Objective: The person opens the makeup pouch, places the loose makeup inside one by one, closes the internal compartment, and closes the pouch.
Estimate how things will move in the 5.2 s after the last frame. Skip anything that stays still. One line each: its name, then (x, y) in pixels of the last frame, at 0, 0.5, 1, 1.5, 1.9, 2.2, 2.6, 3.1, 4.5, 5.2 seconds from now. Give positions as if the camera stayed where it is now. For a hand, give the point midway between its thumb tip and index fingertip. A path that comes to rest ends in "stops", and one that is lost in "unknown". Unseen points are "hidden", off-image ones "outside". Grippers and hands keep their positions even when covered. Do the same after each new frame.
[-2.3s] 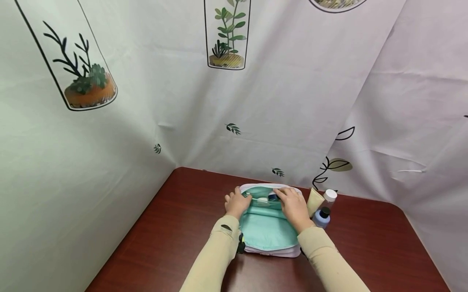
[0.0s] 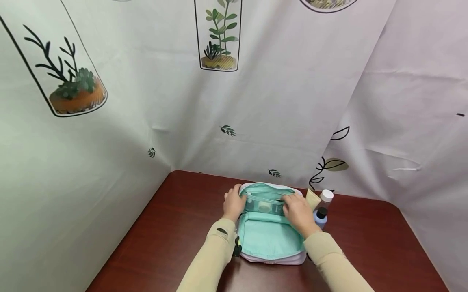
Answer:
cream yellow tube: (312, 200) (309, 203) (309, 201) (299, 203) (272, 214) (262, 217) (265, 221) (266, 226) stops
clear bottle with white cap: (324, 202) (324, 202) (324, 202) (324, 202) (324, 202) (324, 202) (324, 202) (324, 202) (321, 202) (314, 193)
right hand: (283, 202) (310, 196) (312, 191) (303, 190) (281, 206) (273, 210) (281, 218) (286, 229) (322, 196) (310, 181)

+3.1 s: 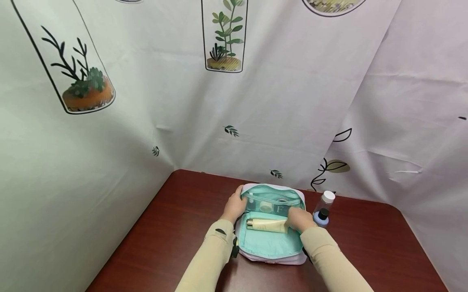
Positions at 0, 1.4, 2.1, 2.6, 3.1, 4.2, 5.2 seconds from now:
clear bottle with white cap: (325, 204) (323, 202) (316, 193) (297, 202) (271, 221) (263, 236) (265, 236)
right hand: (287, 229) (324, 196) (312, 181) (296, 193) (279, 219) (274, 242) (314, 212)

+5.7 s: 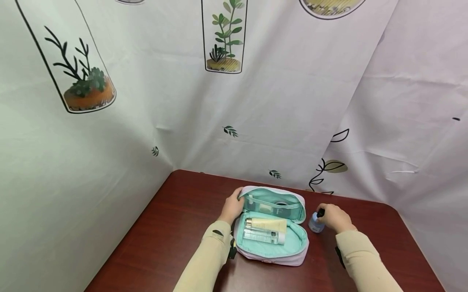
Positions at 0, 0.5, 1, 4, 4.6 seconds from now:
blue bottle with black cap: (317, 221) (319, 222) (317, 223) (277, 251) (277, 251)
left hand: (240, 193) (240, 193) (240, 193) (256, 193) (301, 215)
right hand: (318, 220) (319, 221) (313, 215) (302, 205) (302, 207)

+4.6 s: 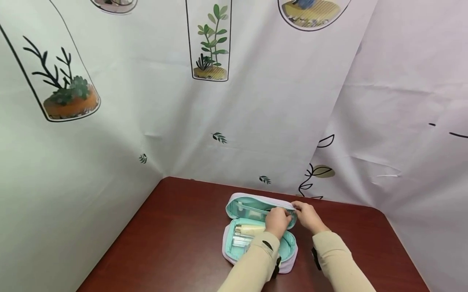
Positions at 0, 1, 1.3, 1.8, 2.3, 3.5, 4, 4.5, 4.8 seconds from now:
left hand: (289, 219) (288, 221) (286, 221) (284, 220) (282, 220) (272, 221) (270, 221) stops

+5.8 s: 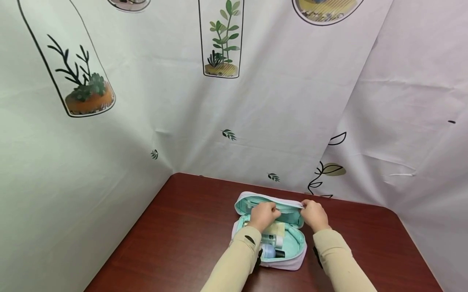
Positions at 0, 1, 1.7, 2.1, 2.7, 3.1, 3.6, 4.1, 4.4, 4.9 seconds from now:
left hand: (270, 216) (261, 214) (258, 213) (256, 213) (248, 212) (243, 210) (238, 207) (234, 205) (233, 205) (236, 208)
right hand: (302, 211) (302, 210) (302, 210) (303, 211) (303, 211) (303, 210) (303, 210) (301, 210) (299, 215) (299, 221)

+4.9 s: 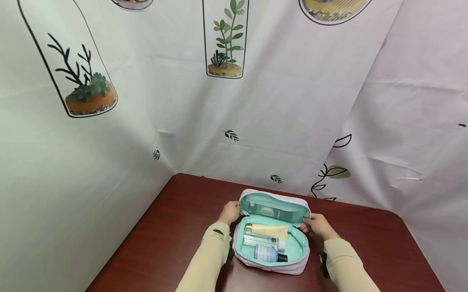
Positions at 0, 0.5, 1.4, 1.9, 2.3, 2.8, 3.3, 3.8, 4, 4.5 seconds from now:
lilac makeup pouch with mint lining: (272, 231) (277, 221) (277, 230) stops
left hand: (238, 210) (241, 196) (247, 215) (269, 228) stops
right hand: (303, 225) (309, 208) (306, 229) (307, 226) (300, 220) (299, 222) (303, 227) (301, 223) (302, 223) (304, 220)

